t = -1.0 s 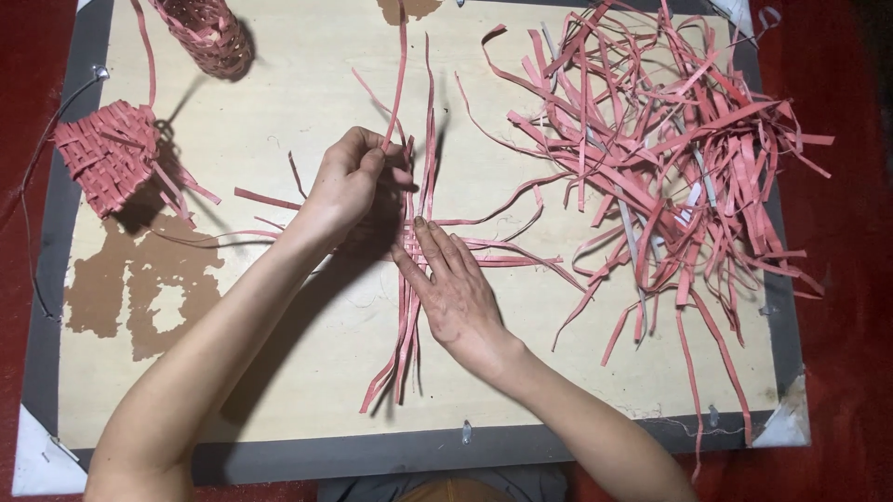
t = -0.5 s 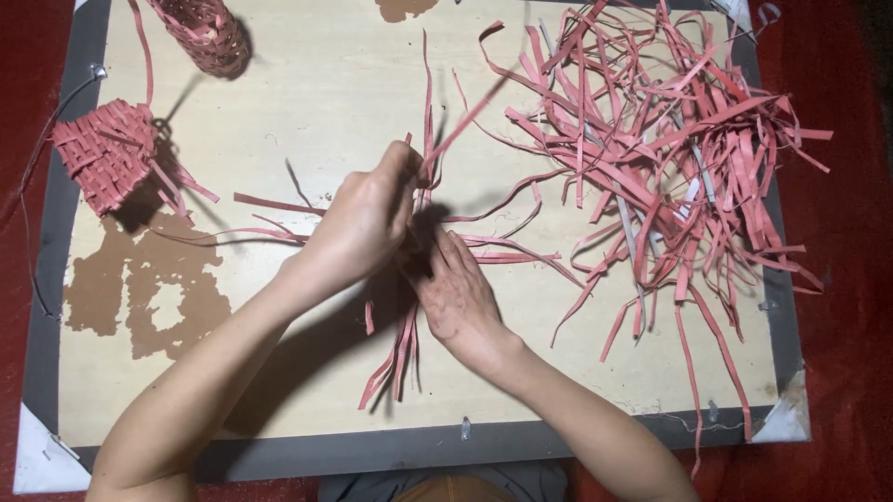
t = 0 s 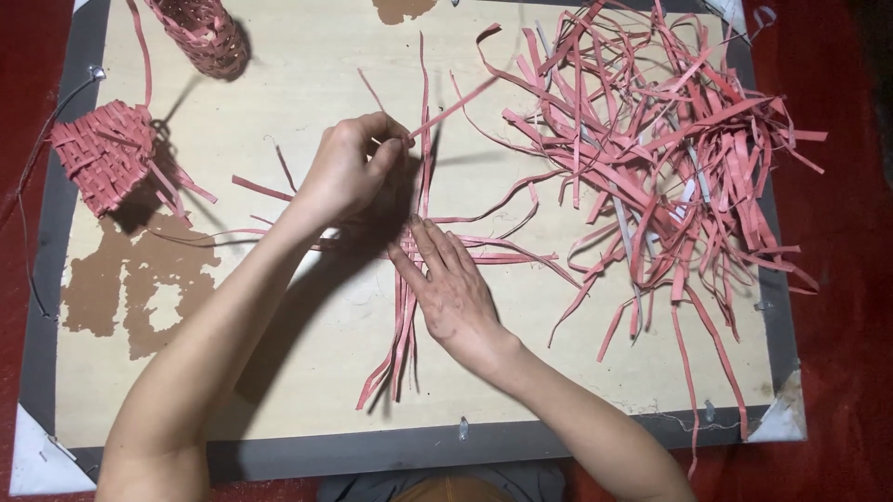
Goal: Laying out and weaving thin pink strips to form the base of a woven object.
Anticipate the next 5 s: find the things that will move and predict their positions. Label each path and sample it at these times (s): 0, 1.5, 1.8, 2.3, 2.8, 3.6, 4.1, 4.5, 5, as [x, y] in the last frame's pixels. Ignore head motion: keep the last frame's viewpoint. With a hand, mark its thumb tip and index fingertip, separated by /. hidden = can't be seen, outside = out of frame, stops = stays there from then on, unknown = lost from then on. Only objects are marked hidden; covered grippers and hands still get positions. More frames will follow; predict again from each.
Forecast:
thin pink weaving strip: [405, 141] [395, 163] [400, 157] [401, 157] [386, 151] [399, 133] [380, 151] [377, 145] [395, 150]
left hand: [394, 147]/[404, 145] [422, 169]/[413, 175] [412, 164]/[411, 166] [410, 162]/[408, 167] [405, 163]/[413, 168] [432, 155]/[421, 153] [429, 151]/[423, 156] [423, 151]/[416, 148] [406, 154]/[406, 138]

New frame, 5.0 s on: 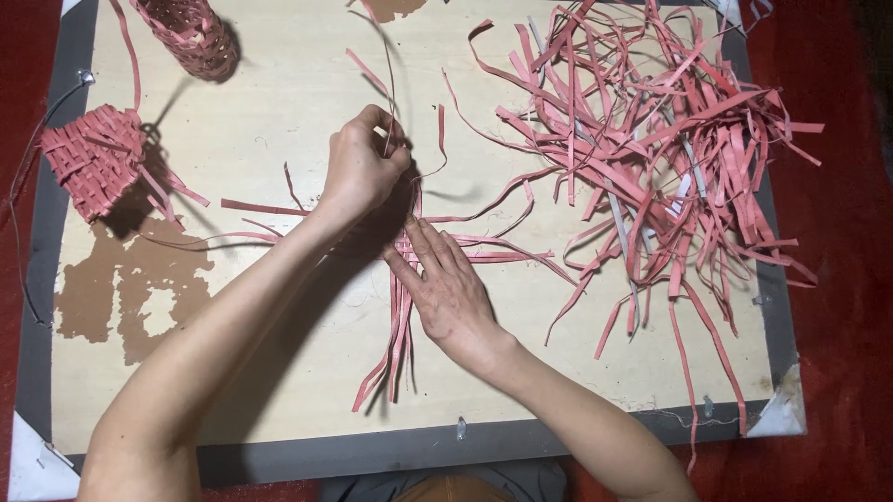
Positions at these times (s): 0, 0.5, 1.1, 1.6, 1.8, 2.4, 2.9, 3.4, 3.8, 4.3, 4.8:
thin pink weaving strip: [386, 151] [395, 142] [379, 137] [392, 143] [381, 140] [416, 159] [421, 165] [386, 147] [363, 138] [411, 174] [405, 178]
left hand: [398, 154]/[398, 139] [412, 159]/[415, 131] [418, 155]/[397, 118] [425, 187]/[416, 132] [418, 181]/[399, 123] [419, 159]/[428, 167] [436, 177]/[439, 166] [403, 148]/[397, 143] [378, 127]/[375, 128] [412, 184]/[414, 180] [385, 168]/[404, 172]

